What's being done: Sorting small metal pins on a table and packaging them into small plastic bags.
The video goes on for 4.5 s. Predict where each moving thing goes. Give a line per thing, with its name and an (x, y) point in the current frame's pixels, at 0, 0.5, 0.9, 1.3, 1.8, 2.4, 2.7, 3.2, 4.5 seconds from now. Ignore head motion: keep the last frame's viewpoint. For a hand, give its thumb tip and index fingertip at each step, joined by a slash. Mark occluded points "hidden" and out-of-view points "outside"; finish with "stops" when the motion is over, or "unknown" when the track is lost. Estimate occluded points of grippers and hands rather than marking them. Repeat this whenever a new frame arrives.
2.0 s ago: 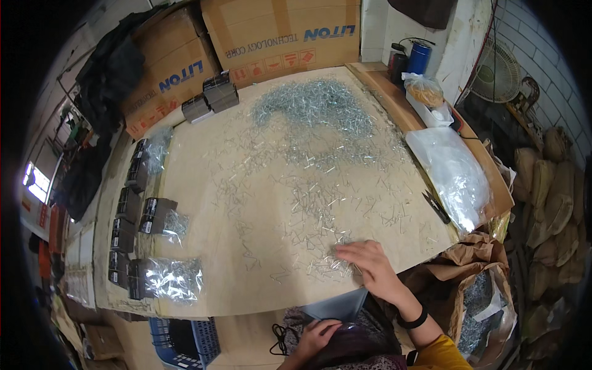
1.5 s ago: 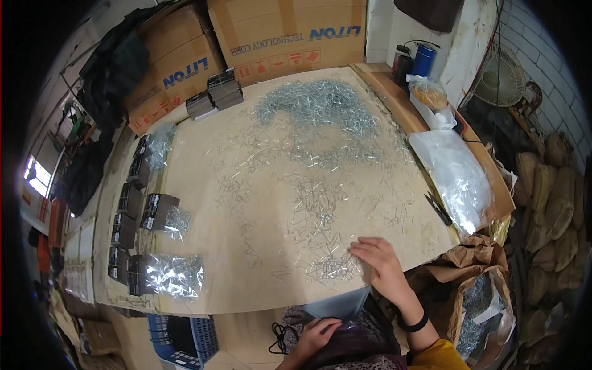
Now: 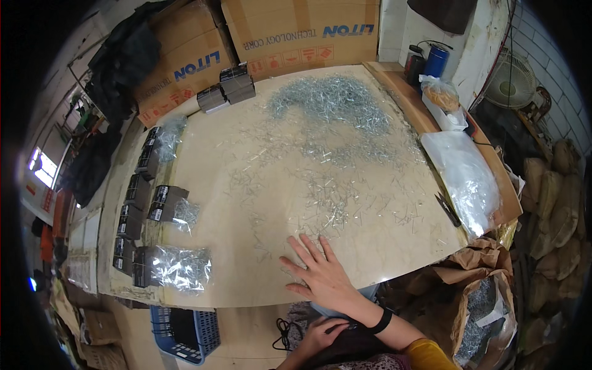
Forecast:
small clear plastic bag: (348, 326) (354, 331) (353, 326) (353, 322) (352, 324) (352, 326) (352, 334) (316, 270) (183, 211)
bunch of small metal pins: (324, 273) (340, 280) (343, 296) (353, 321) hidden hidden hidden hidden hidden
left hand: (346, 327)/(346, 321) (346, 329)/(346, 324) (346, 330)/(346, 324) (344, 333)/(347, 328) (344, 334)/(346, 330) (346, 334)/(348, 332) (346, 343)/(349, 338) (326, 279)/(318, 254) (192, 220)/(180, 214)
right hand: (292, 286)/(287, 258) (356, 276)/(340, 266) (317, 296)/(309, 276) (367, 308)/(361, 304) (365, 325)/(359, 318) (359, 333)/(353, 323) (365, 336)/(355, 331) (337, 276)/(331, 259) (484, 221)/(486, 215)

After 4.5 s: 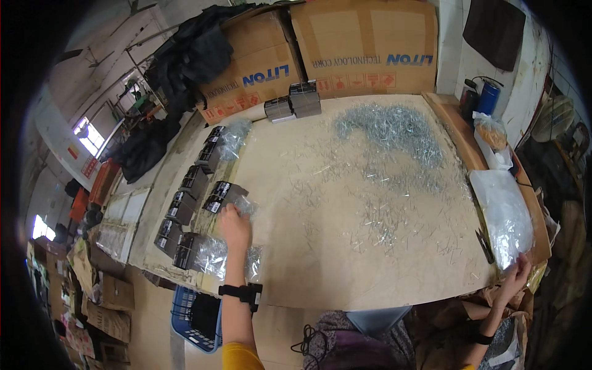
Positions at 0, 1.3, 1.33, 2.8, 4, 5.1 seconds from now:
small clear plastic bag: (240, 207) (248, 217) stops
stack of small clear bags: hidden hidden hidden (501, 242) (505, 264) (491, 248)
large clear plastic packet: (502, 215) (506, 213) (506, 213) (497, 198) stops
left hand: (248, 217)/(237, 210) (349, 289)/(351, 277) (348, 289)/(350, 277) (352, 286)/(355, 272) (441, 283)/(451, 272) (480, 253)/(487, 240)
right hand: (517, 262)/(520, 256) (496, 257)/(513, 247) (496, 255)/(513, 246) (498, 238)/(507, 232) (512, 269)/(516, 261) (494, 251)/(500, 248)

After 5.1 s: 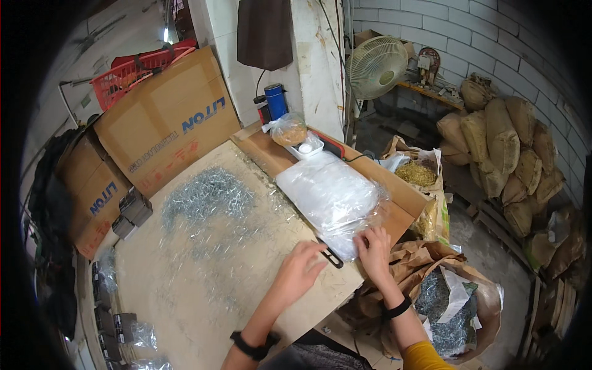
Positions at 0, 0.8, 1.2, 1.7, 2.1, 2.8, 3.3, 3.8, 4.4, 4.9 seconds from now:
small clear plastic bag: hidden (276, 367) (276, 368) outside hidden hidden hidden hidden outside outside
stack of small clear bags: (350, 240) (338, 250) stops
bunch of small metal pins: hidden hidden (219, 297) (219, 297) (219, 297) (219, 297) (219, 297) (243, 313) (258, 344) (257, 343)
left hand: (323, 265)/(323, 249) (279, 364)/(270, 354) (273, 366)/(280, 368) outside/(269, 366) outside outside outside stops
right hand: (354, 240)/(359, 234) (290, 351)/(287, 350) (291, 359)/(288, 356) (290, 368)/(289, 368) outside (308, 368)/(309, 362) (271, 334)/(269, 327) (249, 331)/(233, 310) (286, 332)/(260, 333) (258, 322)/(237, 322)

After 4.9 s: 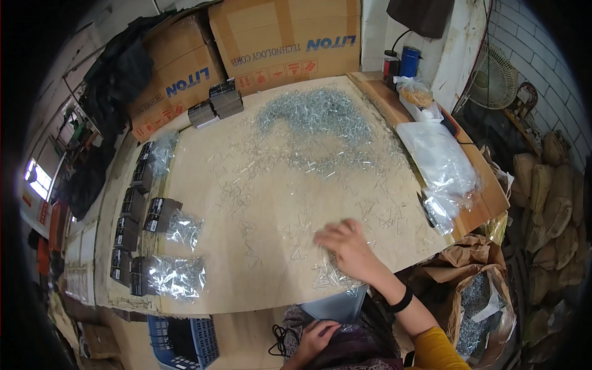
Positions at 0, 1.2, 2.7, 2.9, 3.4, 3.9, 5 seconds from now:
small clear plastic bag: (346, 328) (350, 334) (346, 331) (338, 322) (193, 228) (191, 233) (191, 233)
bunch of small metal pins: (333, 273) (336, 299) hidden hidden hidden hidden hidden
left hand: (337, 328)/(335, 324) (341, 337)/(340, 331) (343, 342)/(342, 338) (331, 329)/(329, 324) (193, 234)/(188, 232) (268, 289)/(262, 273) (339, 312)/(335, 303)
right hand: (338, 251)/(317, 244) (328, 299)/(317, 286) (360, 337)/(344, 336) (354, 324)/(344, 320) (461, 212)/(461, 201) (449, 207)/(450, 198) (352, 310)/(352, 306)

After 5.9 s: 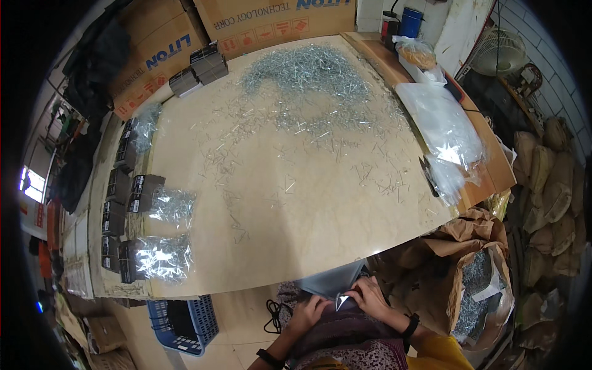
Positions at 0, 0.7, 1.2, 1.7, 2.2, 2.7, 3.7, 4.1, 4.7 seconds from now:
small clear plastic bag: (340, 302) (343, 302) (344, 304) (343, 305) (342, 306) (344, 305) (346, 304) (343, 306) (227, 227)
bunch of small metal pins: hidden (351, 143) (343, 225) (334, 236) (318, 250) (328, 272) hidden hidden hidden
left hand: (325, 306)/(327, 301) (334, 304)/(334, 298) (334, 307)/(334, 301) (335, 307)/(335, 302) (335, 306)/(334, 300) (338, 311)/(338, 304) (338, 312)/(339, 307) (338, 317)/(340, 314) (232, 231)/(223, 217)
right hand: (348, 294)/(356, 287) (328, 164)/(329, 135) (354, 218)/(340, 205) (351, 205)/(354, 182) (304, 248)/(291, 225) (303, 275)/(298, 254) (350, 309)/(345, 298) (356, 313)/(347, 311) (444, 200)/(447, 188)

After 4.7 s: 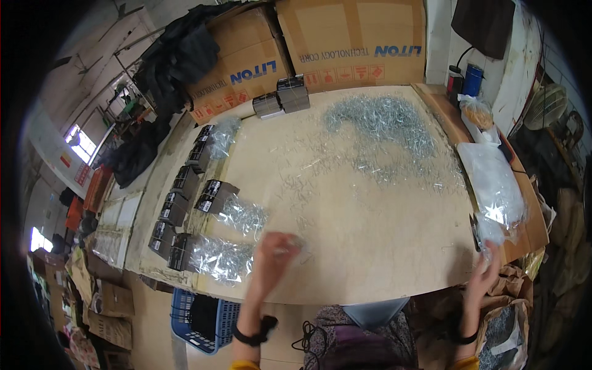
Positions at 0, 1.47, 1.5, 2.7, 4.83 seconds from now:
small clear plastic bag: (294, 248) (249, 216) stops
small clear plastic bag: hidden (496, 256) (491, 261) (399, 316) (373, 333)
left hand: (296, 252)/(290, 238) (362, 312)/(369, 295) (365, 313)/(371, 296) (397, 314)/(400, 308) (359, 337)/(356, 332)
right hand: (484, 255)/(487, 244) (497, 261)/(500, 259) (489, 265)/(493, 263) (499, 230)/(506, 226) (381, 331)/(386, 326)

